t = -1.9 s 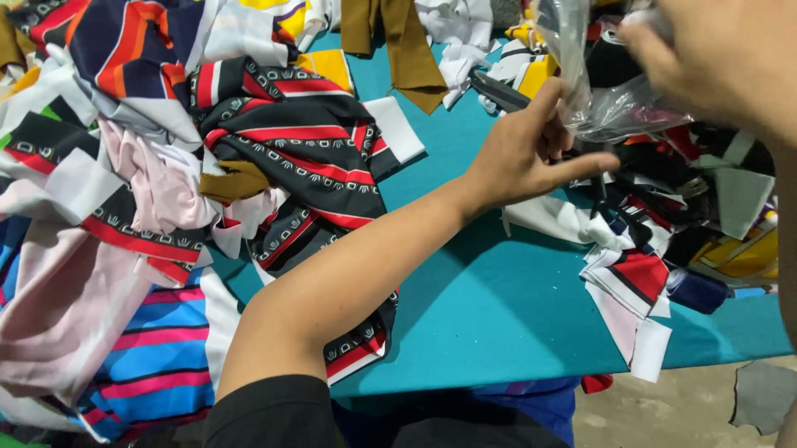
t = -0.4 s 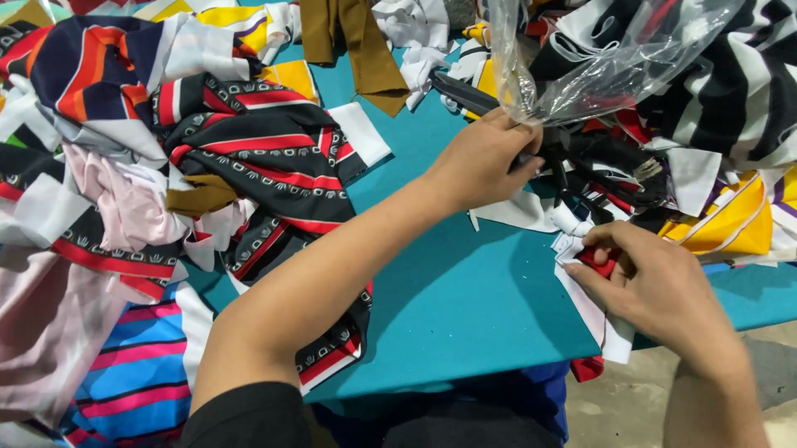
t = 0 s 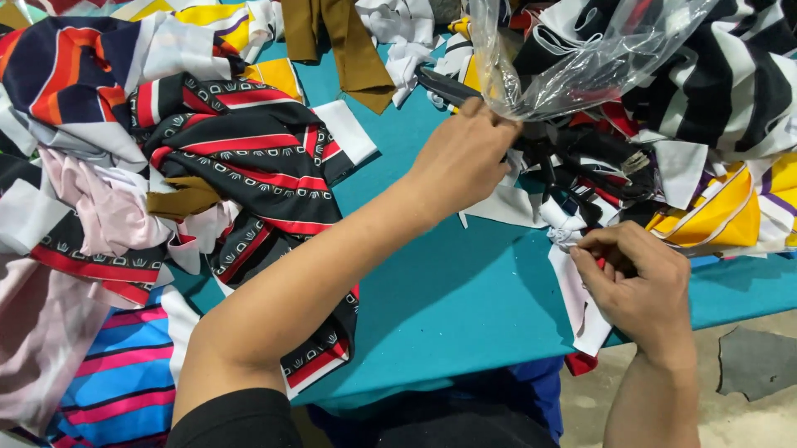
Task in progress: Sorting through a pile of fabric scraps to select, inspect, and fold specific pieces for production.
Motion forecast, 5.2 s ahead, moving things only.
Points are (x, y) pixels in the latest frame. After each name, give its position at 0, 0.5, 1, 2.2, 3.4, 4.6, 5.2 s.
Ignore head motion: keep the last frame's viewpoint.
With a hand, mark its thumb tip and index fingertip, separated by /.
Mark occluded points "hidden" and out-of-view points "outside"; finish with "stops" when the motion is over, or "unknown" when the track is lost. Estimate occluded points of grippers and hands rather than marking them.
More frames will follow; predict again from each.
navy fabric strip with white backing: hidden (471, 207) (401, 230) (389, 220) (461, 254) (447, 177) (431, 152)
left hand: (500, 164)/(509, 133) (461, 220)/(471, 210) (402, 226)/(411, 217) (360, 181)/(364, 172) (397, 205)/(407, 190) (396, 214)/(402, 201) (394, 219)/(406, 223)
right hand: (575, 250)/(581, 245) (567, 245)/(576, 243) (529, 265)/(531, 220) (395, 241)/(396, 245) (411, 216)/(401, 207) (441, 199)/(431, 202) (466, 141)/(458, 160)

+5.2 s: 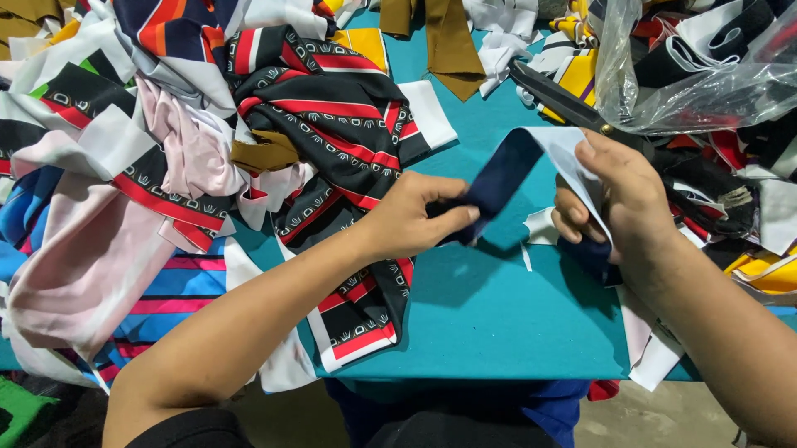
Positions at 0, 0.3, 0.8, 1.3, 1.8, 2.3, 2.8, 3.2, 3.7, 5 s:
navy fabric strip with white backing: (529, 149) (500, 217) (526, 193) (540, 154) (448, 136) (421, 210) (464, 199) (484, 208) (451, 167) (490, 217)
left hand: (476, 212)/(485, 218) (478, 235)/(518, 201) (530, 216)/(528, 210) (526, 106)/(541, 98) (384, 96)/(376, 87) (382, 165)/(337, 187) (476, 251)/(481, 242) (491, 209)/(491, 204) (433, 144)/(434, 146) (507, 196)/(514, 177)
right hand: (573, 144)/(553, 163) (534, 182)/(523, 169) (574, 253)/(576, 155) (516, 218)/(506, 220) (532, 207)/(511, 218) (522, 199)/(515, 213) (525, 194)/(524, 182) (529, 192)/(523, 195) (544, 194)/(528, 194) (527, 189)/(521, 178)

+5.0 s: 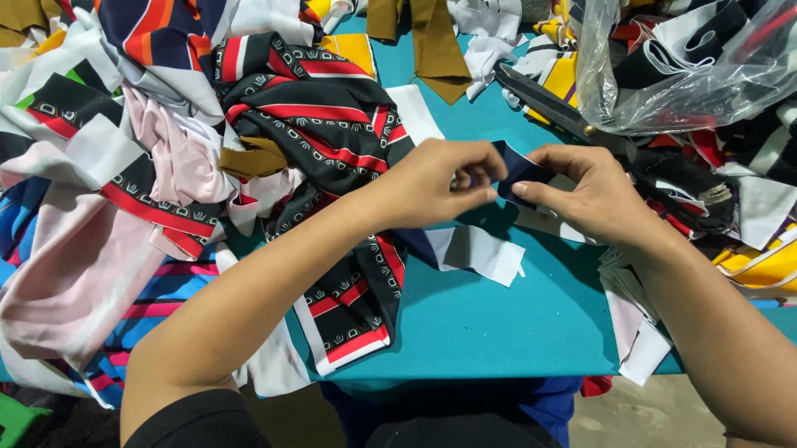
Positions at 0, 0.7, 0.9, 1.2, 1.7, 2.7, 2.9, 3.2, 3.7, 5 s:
navy fabric strip with white backing: (479, 218) (491, 182) (490, 198) (477, 184) (493, 181) (497, 188) (499, 205) (499, 203) (491, 197) (545, 172)
left hand: (496, 197)/(502, 178) (481, 233)/(497, 219) (484, 202)/(502, 190) (488, 175)/(489, 173) (485, 179)/(509, 166) (472, 187)/(479, 179) (486, 208)/(484, 184) (496, 201)/(494, 195) (507, 196)/(505, 179) (473, 174)/(479, 171)
right hand: (515, 189)/(510, 179) (520, 176)/(511, 178) (516, 176)/(511, 174) (518, 175)/(508, 174) (513, 199)/(505, 175) (520, 180)/(517, 158) (511, 197)/(505, 164) (528, 191)/(505, 160) (513, 207)/(498, 152) (621, 153)/(617, 153)

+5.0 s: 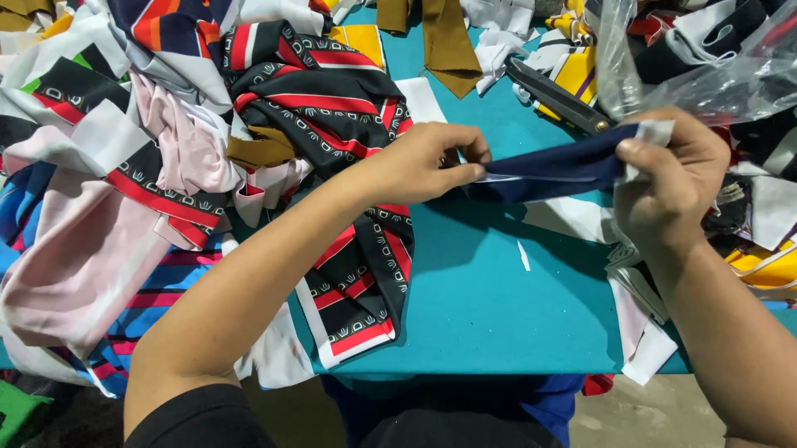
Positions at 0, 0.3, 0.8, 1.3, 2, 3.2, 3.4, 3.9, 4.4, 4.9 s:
navy fabric strip with white backing: (554, 168) (571, 163) (533, 125) (507, 209) (520, 200) (482, 214) (480, 222) (482, 212) (514, 199) (514, 202)
left hand: (481, 168)/(487, 166) (469, 181)/(495, 154) (398, 60)/(420, 51) (391, 194)/(393, 194) (403, 207)/(421, 172) (411, 186)/(411, 163) (427, 208)/(436, 177) (475, 170)/(490, 143) (491, 188)/(514, 147) (443, 111)/(451, 102)
right hand: (632, 149)/(627, 149) (661, 143)/(654, 139) (667, 129)/(664, 126) (627, 203)/(621, 198) (628, 194)/(626, 183) (554, 246)/(518, 218) (574, 242)/(482, 196) (505, 232)/(496, 222) (544, 207)/(503, 182) (542, 217)/(520, 201)

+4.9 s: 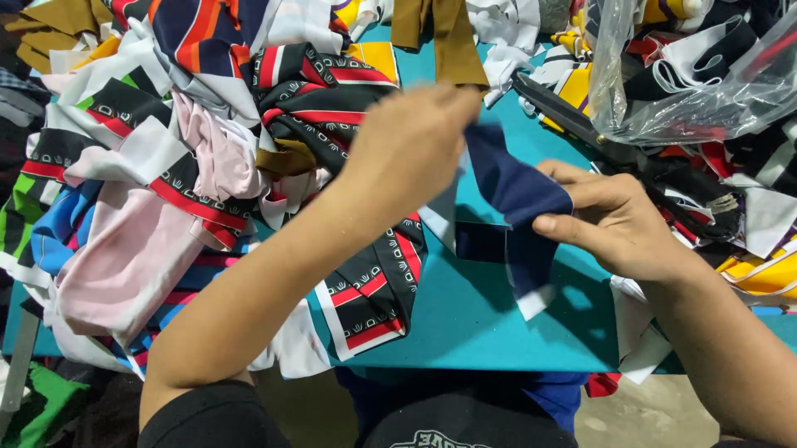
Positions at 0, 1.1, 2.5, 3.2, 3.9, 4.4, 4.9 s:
navy fabric strip with white backing: (517, 212) (502, 223) (481, 225) (488, 249) (482, 227) (502, 221) (501, 209)
left hand: (453, 129)/(460, 121) (497, 166)/(520, 140) (370, 237)/(392, 179) (493, 233)/(484, 235) (453, 208)/(449, 211) (469, 200)/(484, 172) (481, 182)/(476, 182)
right hand: (542, 226)/(522, 211) (498, 235)/(538, 166) (499, 230)/(503, 254) (502, 260)/(503, 284) (508, 226)/(497, 243) (511, 203)/(500, 223) (519, 193)/(501, 207)

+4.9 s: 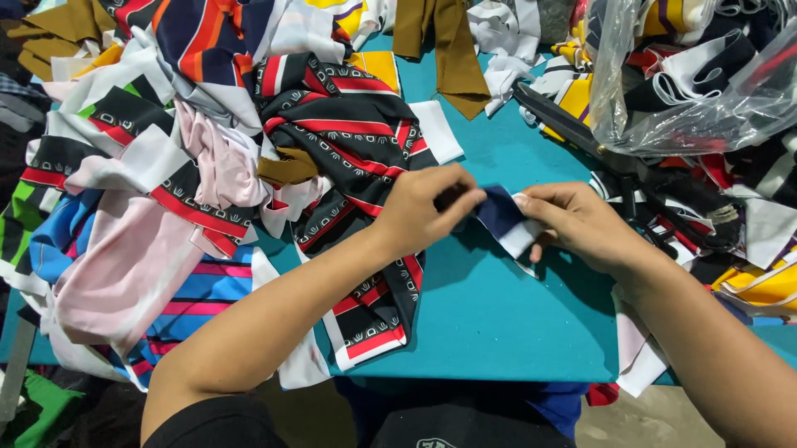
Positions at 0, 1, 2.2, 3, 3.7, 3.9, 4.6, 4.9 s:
navy fabric strip with white backing: (502, 218) (492, 209) (490, 240) (497, 247) (500, 218) (509, 220) stops
left hand: (483, 191)/(477, 192) (472, 205)/(469, 198) (495, 231)/(477, 228) (436, 268)/(448, 262) (382, 213)/(385, 220) (390, 217)/(385, 222) (395, 235)/(393, 199) (397, 240)/(398, 201)
right hand: (520, 203)/(502, 216) (519, 200)/(514, 191) (513, 233)/(499, 208) (623, 204)/(610, 183) (635, 207)/(630, 206) (647, 205)/(647, 199) (646, 208)/(645, 195) (644, 210)/(639, 194)

